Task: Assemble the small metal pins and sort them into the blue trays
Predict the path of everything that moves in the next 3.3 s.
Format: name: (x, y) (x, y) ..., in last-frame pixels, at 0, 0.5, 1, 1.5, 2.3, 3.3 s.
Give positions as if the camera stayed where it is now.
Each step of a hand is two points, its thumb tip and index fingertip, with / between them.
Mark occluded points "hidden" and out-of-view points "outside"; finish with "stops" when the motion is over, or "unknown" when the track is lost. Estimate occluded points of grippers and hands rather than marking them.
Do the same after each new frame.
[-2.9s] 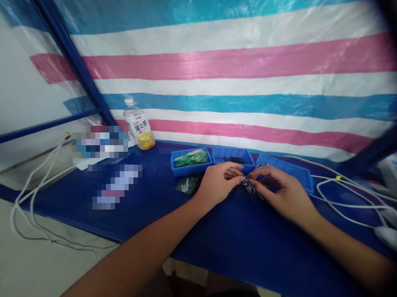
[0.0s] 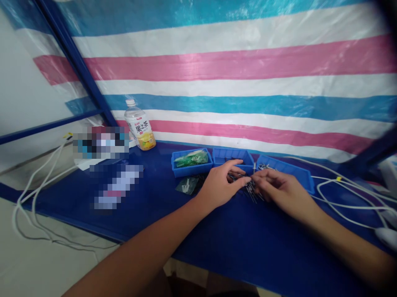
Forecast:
left hand: (251, 181)/(246, 163) (246, 175)/(245, 164) (246, 174)/(246, 167) (246, 176)/(246, 167) (245, 178)/(255, 174) (249, 181)/(246, 175)
right hand: (253, 178)/(252, 181) (249, 189)/(245, 183) (252, 189)/(241, 185) (254, 185)/(248, 182) (255, 189)/(245, 186) (255, 185)/(250, 184)

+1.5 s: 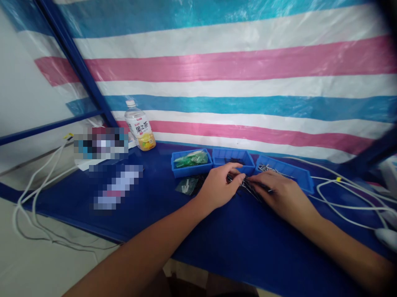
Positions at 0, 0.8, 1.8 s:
left hand: (245, 176)/(246, 168) (244, 178)/(255, 174) (248, 181)/(245, 176)

